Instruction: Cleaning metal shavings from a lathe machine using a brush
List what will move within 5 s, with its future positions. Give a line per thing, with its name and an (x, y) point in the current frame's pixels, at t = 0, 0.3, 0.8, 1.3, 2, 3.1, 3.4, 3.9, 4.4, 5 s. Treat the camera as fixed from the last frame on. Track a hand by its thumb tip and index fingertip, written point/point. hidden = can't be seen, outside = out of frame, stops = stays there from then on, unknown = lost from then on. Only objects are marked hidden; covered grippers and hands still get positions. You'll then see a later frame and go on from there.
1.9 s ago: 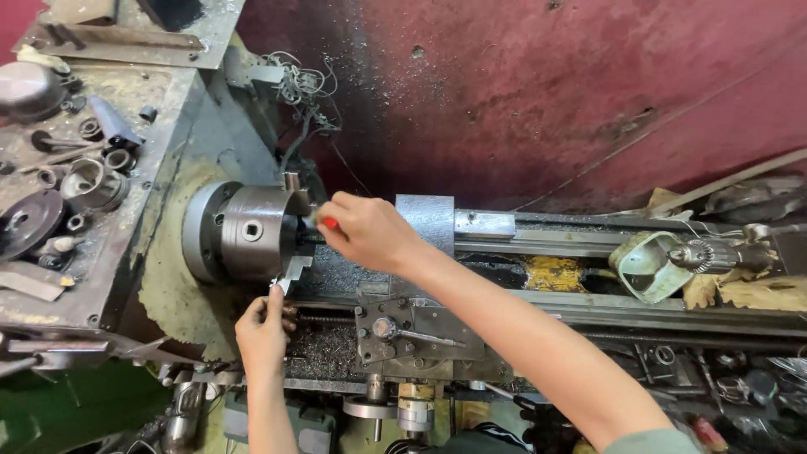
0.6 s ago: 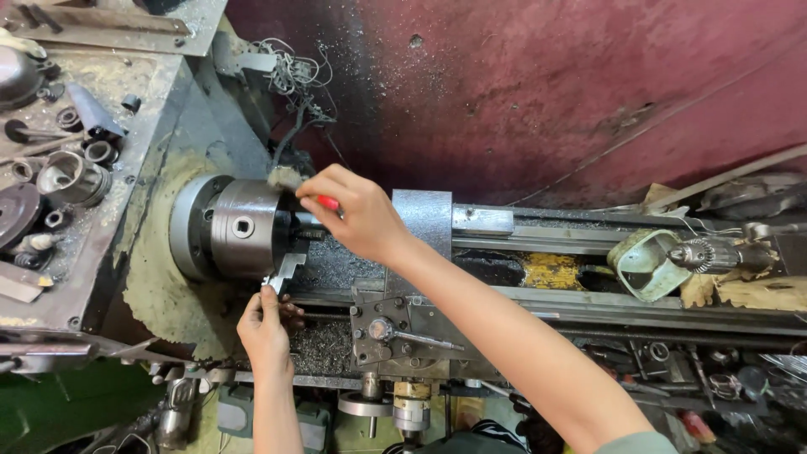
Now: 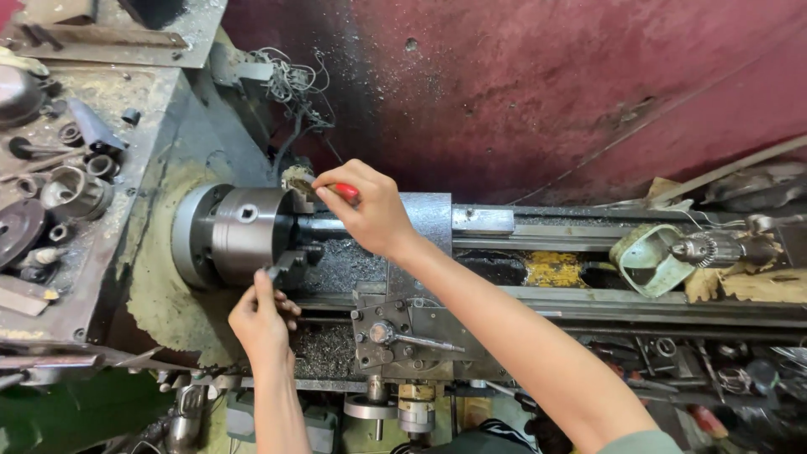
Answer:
red-handled brush: (317, 185) (321, 188) (320, 190) (315, 187) (313, 185) (312, 173) (318, 213) (321, 190) (316, 175) (323, 191)
left hand: (260, 273)/(281, 300) (263, 245)/(281, 279) (263, 245)/(281, 279) (262, 245)/(281, 274) (262, 267)/(283, 294) (263, 271)/(283, 296) (266, 269)/(285, 292) stops
right hand: (322, 189)/(317, 188) (319, 194)/(316, 188) (319, 198)/(317, 193) (315, 194)/(311, 191) (313, 189)/(310, 186) (312, 175)/(307, 175) (312, 210)/(316, 212) (316, 184)/(319, 185) (316, 178)/(315, 176) (319, 193)/(325, 194)

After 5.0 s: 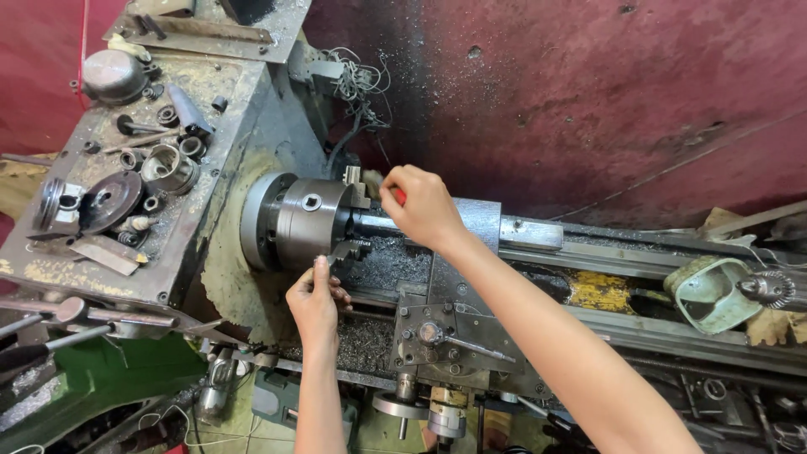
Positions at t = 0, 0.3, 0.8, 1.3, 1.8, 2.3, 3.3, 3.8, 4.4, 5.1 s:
red-handled brush: (385, 189) (402, 187) (396, 184) (402, 193) (406, 186) (338, 205) (353, 181) (351, 188) (293, 259) (283, 226)
left hand: (324, 258)/(339, 282) (320, 259)/(338, 283) (318, 260)/(337, 281) (329, 283)/(305, 289) (333, 275)/(327, 258) (326, 262)/(315, 254) (337, 289)/(352, 289) (340, 287)/(349, 282) stops
right hand: (381, 190)/(385, 192) (400, 181)/(400, 181) (397, 176)/(395, 174) (400, 182)/(397, 185) (406, 177)/(404, 178) (336, 194)/(334, 192) (347, 172)/(349, 170) (343, 179)/(344, 177) (280, 257)/(294, 254) (269, 235)/(275, 226)

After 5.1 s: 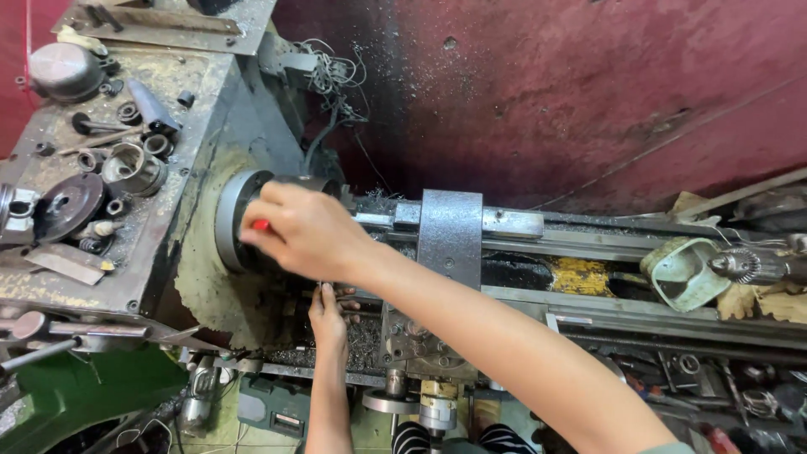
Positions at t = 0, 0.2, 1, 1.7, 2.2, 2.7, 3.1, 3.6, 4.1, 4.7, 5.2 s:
red-handled brush: (260, 227) (258, 213) (263, 206) (269, 198) (258, 255) (280, 264) (294, 260) (298, 304) (303, 253) (317, 281) (313, 302)
right hand: (245, 237)/(252, 227) (237, 218)/(244, 212) (254, 219)/(258, 210) (263, 190)/(272, 194) (246, 274)/(258, 260) (269, 264)/(281, 258) (282, 271)/(292, 261) (291, 311)/(299, 302) (286, 256)/(293, 253) (309, 276)/(312, 279) (305, 304)/(311, 302)

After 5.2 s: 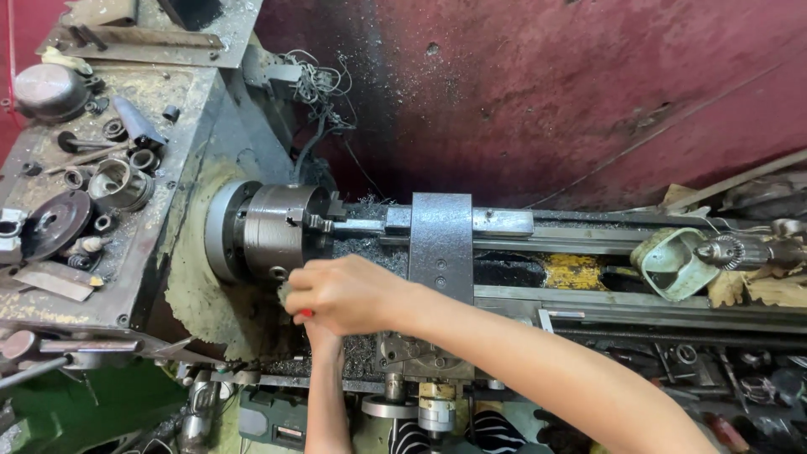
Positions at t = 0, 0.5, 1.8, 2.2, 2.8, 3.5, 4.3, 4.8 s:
red-handled brush: (301, 309) (295, 318) (295, 210) (286, 242) (277, 235) (261, 243) (278, 206) (294, 224)
left hand: (322, 296)/(326, 289) (317, 297)/(324, 293) (296, 263)/(308, 282) (291, 268)/(309, 283) (293, 266)/(311, 280) (290, 269)/(310, 278) (294, 262)/(310, 281) (294, 261)/(309, 279)
right hand: (294, 311)/(300, 309) (294, 316)/(300, 312) (281, 219)/(286, 211) (273, 248)/(284, 240) (265, 242)/(275, 238) (246, 257)/(253, 250) (264, 217)/(270, 210) (276, 234)/(279, 228)

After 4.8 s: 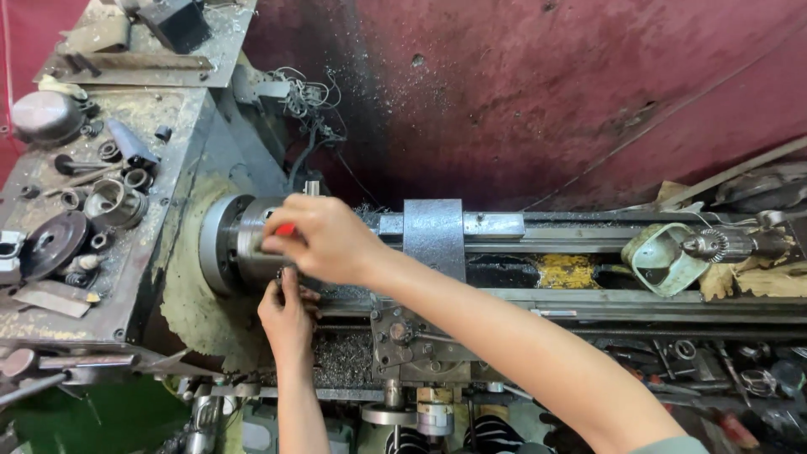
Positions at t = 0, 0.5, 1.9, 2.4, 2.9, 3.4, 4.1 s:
red-handled brush: (284, 232) (274, 248) (286, 205) (254, 304) (254, 235) (311, 221) (338, 245)
left hand: (288, 269)/(304, 287) (287, 269)/(304, 288) (298, 292)/(314, 306) (310, 305)/(323, 308) stops
right hand: (267, 242)/(270, 236) (262, 251)/(263, 244) (280, 210)/(280, 207) (242, 316)/(249, 306) (268, 232)/(262, 243) (304, 223)/(305, 220) (355, 253)/(333, 249)

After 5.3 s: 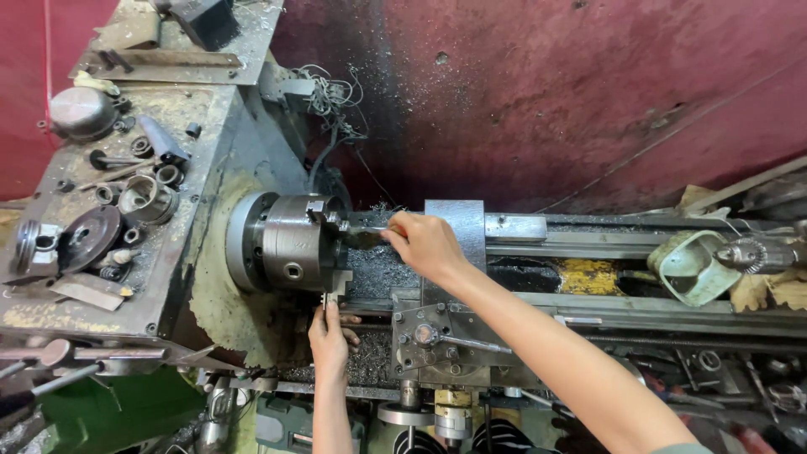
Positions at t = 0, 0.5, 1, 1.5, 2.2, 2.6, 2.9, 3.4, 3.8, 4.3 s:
red-handled brush: (377, 236) (381, 234) (377, 229) (380, 242) (364, 236) (363, 270) (360, 265) (375, 212) (351, 169) (367, 160)
left hand: (330, 304)/(342, 304) (331, 301)/(345, 307) (315, 278)/(326, 298) (316, 264)/(325, 293) (304, 273)/(301, 274) (317, 278)/(303, 274) (319, 277)/(301, 267) (315, 276)/(299, 274) (314, 275)/(299, 277) (316, 274)/(302, 280)
right hand: (384, 234)/(392, 233) (391, 233)/(404, 235) (386, 228)/(386, 221) (380, 235)/(387, 236) (366, 234)/(374, 241) (368, 262)/(380, 266) (362, 262)/(374, 268) (374, 210)/(386, 213) (349, 165)/(354, 165) (365, 146)/(373, 153)

